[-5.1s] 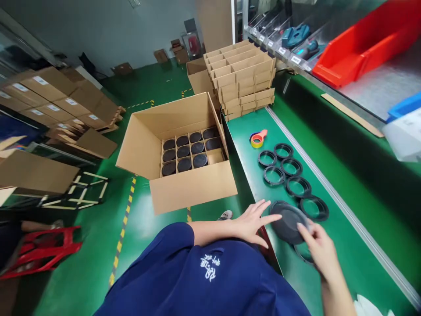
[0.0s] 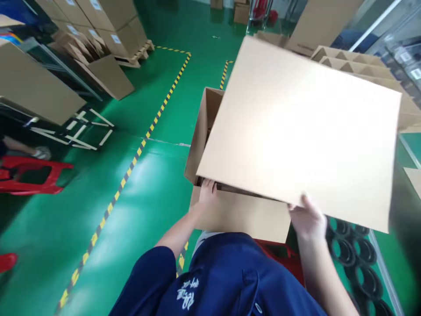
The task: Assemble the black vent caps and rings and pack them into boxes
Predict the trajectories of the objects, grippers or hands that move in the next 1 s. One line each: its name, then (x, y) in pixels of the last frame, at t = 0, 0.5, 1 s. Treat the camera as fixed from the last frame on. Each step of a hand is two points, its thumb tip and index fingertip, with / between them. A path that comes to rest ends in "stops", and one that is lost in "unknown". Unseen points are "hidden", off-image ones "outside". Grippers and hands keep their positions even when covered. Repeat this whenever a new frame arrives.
flat cardboard sheet: (303, 132) (245, 160) (247, 164)
left hand: (214, 185)/(216, 182) (197, 219)/(202, 212) (230, 186)/(233, 178)
right hand: (302, 197)/(304, 196) (263, 189)/(268, 195) (250, 186)/(248, 190)

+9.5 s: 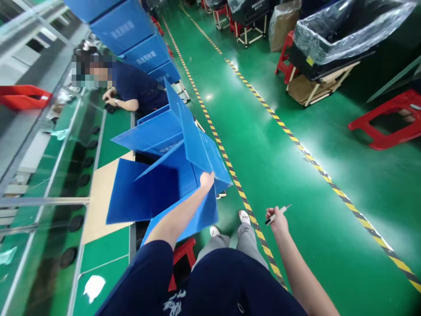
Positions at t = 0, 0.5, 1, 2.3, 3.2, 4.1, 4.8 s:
blue corrugated plastic box: (174, 180) (169, 176) (161, 179) (173, 172) (178, 172) stops
silver utility knife: (278, 214) (233, 204) (187, 192) (171, 169) (170, 166) (169, 170) (211, 177)
left hand: (213, 172)/(213, 176) (129, 170)/(136, 175) unknown

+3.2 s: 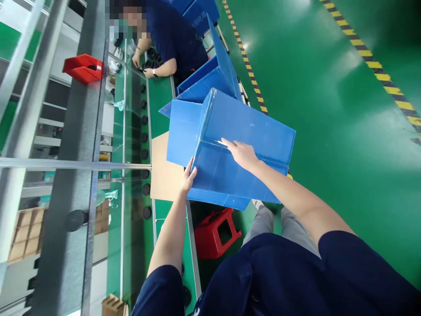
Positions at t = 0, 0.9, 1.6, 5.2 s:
blue corrugated plastic box: (230, 149) (231, 150) (230, 151) (225, 159)
silver utility knife: (225, 144) (223, 147) (265, 160) (322, 172)
left hand: (197, 167)/(194, 157) (195, 171)/(192, 161) (196, 170)/(189, 163) (217, 192)/(204, 178)
right hand: (232, 149)/(224, 141) (229, 150)/(220, 146) (276, 161)/(265, 156) (318, 165)/(320, 166)

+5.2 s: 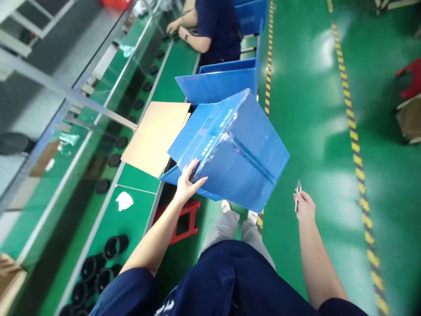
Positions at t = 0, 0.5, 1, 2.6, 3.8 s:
blue corrugated plastic box: (227, 151) (184, 154) (187, 154) (203, 147) (197, 153)
silver utility knife: (298, 196) (197, 173) (198, 150) (215, 81) (116, 193)
left hand: (207, 177)/(198, 160) (209, 192)/(182, 175) (212, 189)/(182, 178) (200, 185)/(196, 175) (150, 168)/(156, 163)
right hand: (297, 190)/(297, 191) (196, 167)/(198, 176) (198, 171)/(205, 171) (212, 88)/(215, 89) (227, 135)/(224, 129)

